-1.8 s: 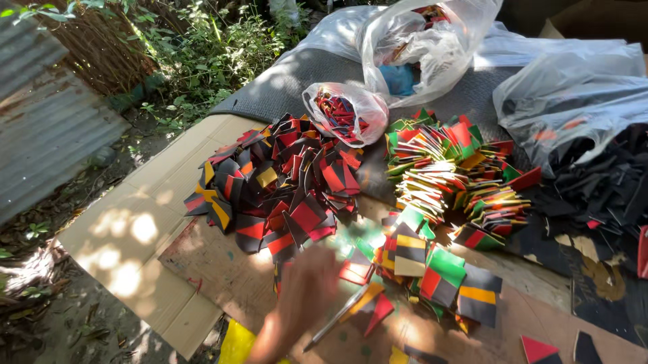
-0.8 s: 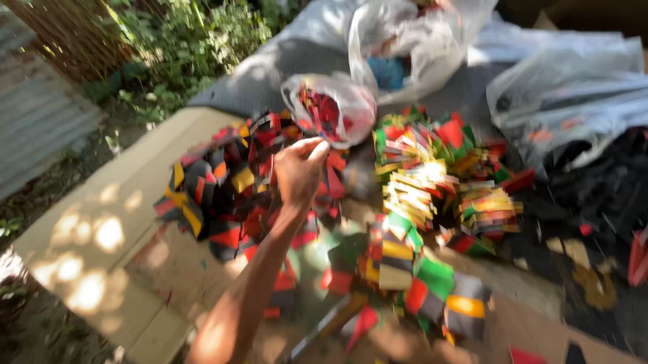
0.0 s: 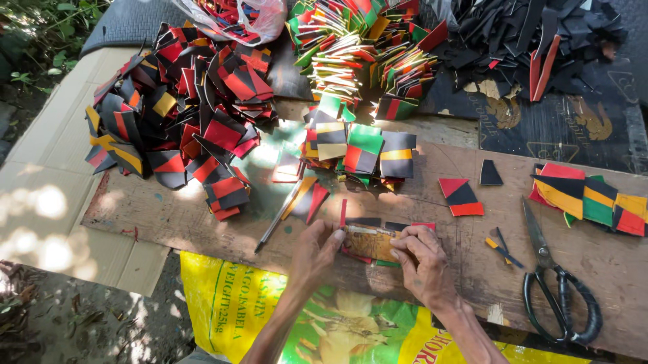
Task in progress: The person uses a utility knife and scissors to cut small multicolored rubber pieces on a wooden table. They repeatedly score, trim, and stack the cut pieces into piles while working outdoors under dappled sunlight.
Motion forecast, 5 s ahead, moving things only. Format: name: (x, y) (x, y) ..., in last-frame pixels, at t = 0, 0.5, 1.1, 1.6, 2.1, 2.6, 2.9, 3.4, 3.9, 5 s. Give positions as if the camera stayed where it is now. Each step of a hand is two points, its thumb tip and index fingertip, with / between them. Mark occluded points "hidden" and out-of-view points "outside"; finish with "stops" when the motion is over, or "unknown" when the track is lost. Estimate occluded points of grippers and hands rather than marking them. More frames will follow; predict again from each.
thin red rubber strip: (343, 214) (338, 212) (355, 207) (380, 232) (385, 223) stops
brown rectangular template plate: (373, 244) (376, 244) (387, 246) (393, 255) (393, 251) (389, 248) (386, 248) (382, 248) (381, 244) (384, 242)
left hand: (342, 232)/(343, 234) (334, 232)/(338, 231) (350, 230)/(354, 229) (371, 250)/(371, 240) (346, 231)/(342, 227) (354, 261)/(350, 257) (366, 262)/(361, 261) (344, 261)/(332, 252) (335, 241)/(331, 235) (338, 237)/(339, 229)
right hand: (395, 252)/(395, 243) (393, 254)/(394, 238) (390, 260)/(390, 227) (394, 265)/(402, 245) (392, 262)/(399, 239) (388, 261)/(400, 229) (388, 260)/(399, 231) (388, 261)/(386, 238) (385, 262)/(386, 239) (385, 261)/(378, 235)

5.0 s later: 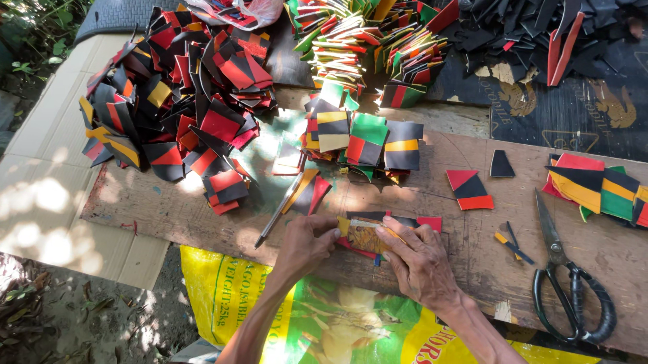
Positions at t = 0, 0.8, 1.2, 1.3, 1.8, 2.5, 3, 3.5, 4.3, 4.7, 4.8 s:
brown rectangular template plate: (385, 238) (384, 238) (384, 236) (385, 237) (384, 237) (384, 238) (384, 239) (404, 245) (401, 245) stops
left hand: (338, 231)/(339, 223) (339, 222)/(336, 224) (341, 219)/(339, 222) (343, 220)/(341, 224) (336, 223)/(334, 230) (335, 226)/(338, 225) (332, 225)/(329, 222) (364, 249)/(386, 235) (369, 254)/(404, 241) (359, 245)/(391, 228) (353, 239)/(375, 210)
right hand: (387, 256)/(379, 230) (386, 257)/(380, 231) (387, 256)/(383, 231) (388, 255)/(384, 228) (387, 255)/(387, 229) (386, 256)/(382, 231) (387, 258)/(380, 233) (403, 287)/(395, 255) (440, 263)/(439, 229) (444, 272)/(418, 246) (443, 273)/(421, 246)

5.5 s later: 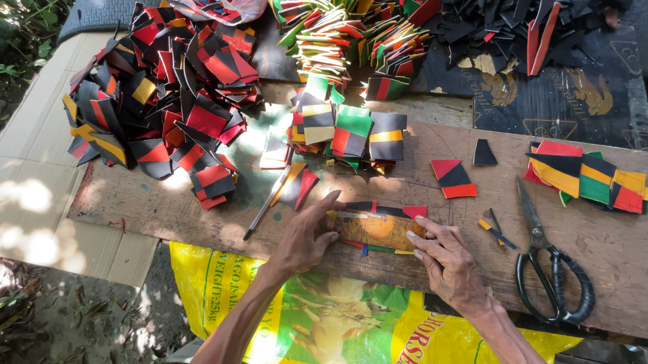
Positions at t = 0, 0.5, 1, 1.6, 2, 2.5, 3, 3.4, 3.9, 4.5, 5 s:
left hand: (335, 236)/(336, 188) (335, 236)/(339, 195) (335, 236)/(341, 197) (337, 236)/(347, 220) (336, 238)/(348, 222) (336, 239)/(348, 223) (340, 240)/(346, 223) (335, 236)/(345, 221) (332, 235)/(345, 216) (320, 229)/(320, 222) (330, 222)/(329, 219)
right hand: (418, 253)/(410, 233) (418, 253)/(409, 235) (418, 254)/(409, 235) (395, 257)/(389, 237) (382, 254)/(385, 232) (383, 252)/(384, 234) (424, 240)/(400, 234) (432, 236)/(404, 234) (431, 245)/(406, 234) (386, 255)/(360, 214) (385, 250)/(371, 223)

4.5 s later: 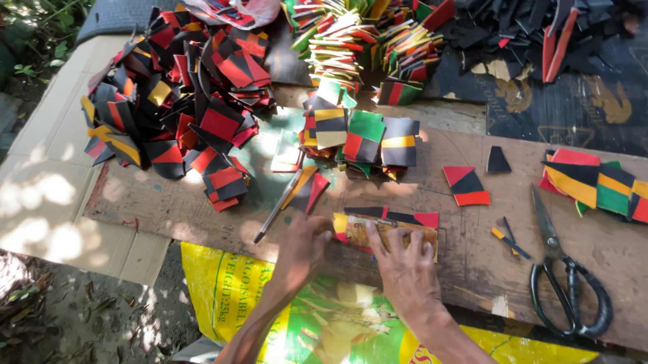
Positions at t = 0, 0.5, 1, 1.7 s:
yellow, red and black rubber patch: (343, 225) (344, 216) (345, 212) (344, 211)
right hand: (395, 259)/(370, 217) (394, 254)/(380, 227) stops

